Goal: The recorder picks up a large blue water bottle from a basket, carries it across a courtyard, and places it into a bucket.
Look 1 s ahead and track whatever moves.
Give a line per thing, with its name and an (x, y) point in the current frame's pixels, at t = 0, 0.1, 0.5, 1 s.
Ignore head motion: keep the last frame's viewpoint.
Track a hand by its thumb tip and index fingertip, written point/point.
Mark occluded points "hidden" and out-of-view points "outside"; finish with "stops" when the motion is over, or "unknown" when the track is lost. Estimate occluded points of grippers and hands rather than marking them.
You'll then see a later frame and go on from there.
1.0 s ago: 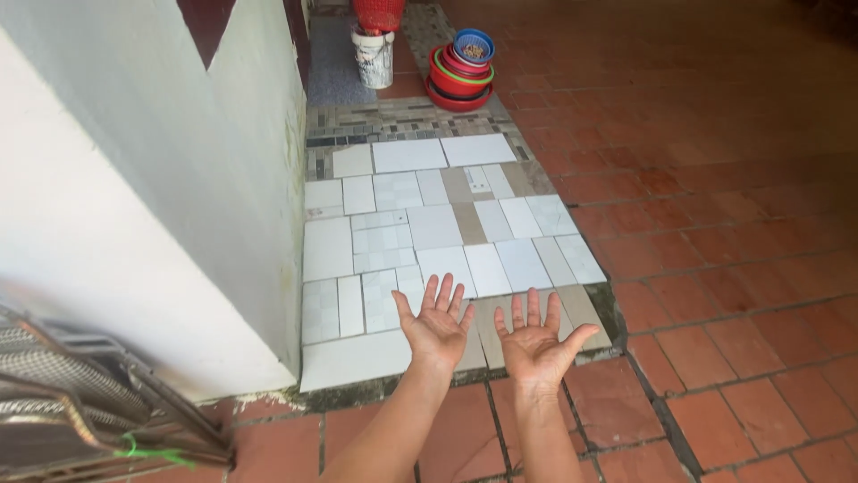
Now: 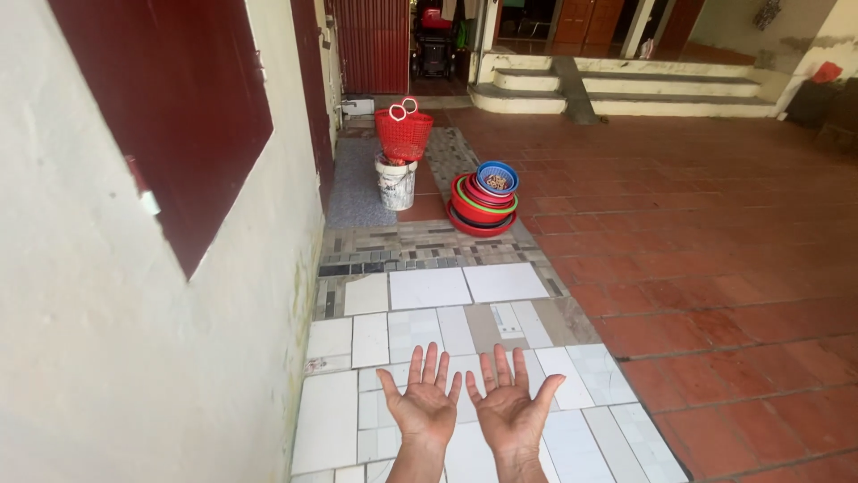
left hand: (375, 370)/(421, 347) (377, 357)/(420, 336) (416, 304)/(450, 293) (421, 263)/(448, 256)
right hand: (571, 378)/(517, 352) (561, 362)/(510, 341) (564, 313)/(520, 304) (551, 262)/(513, 266)

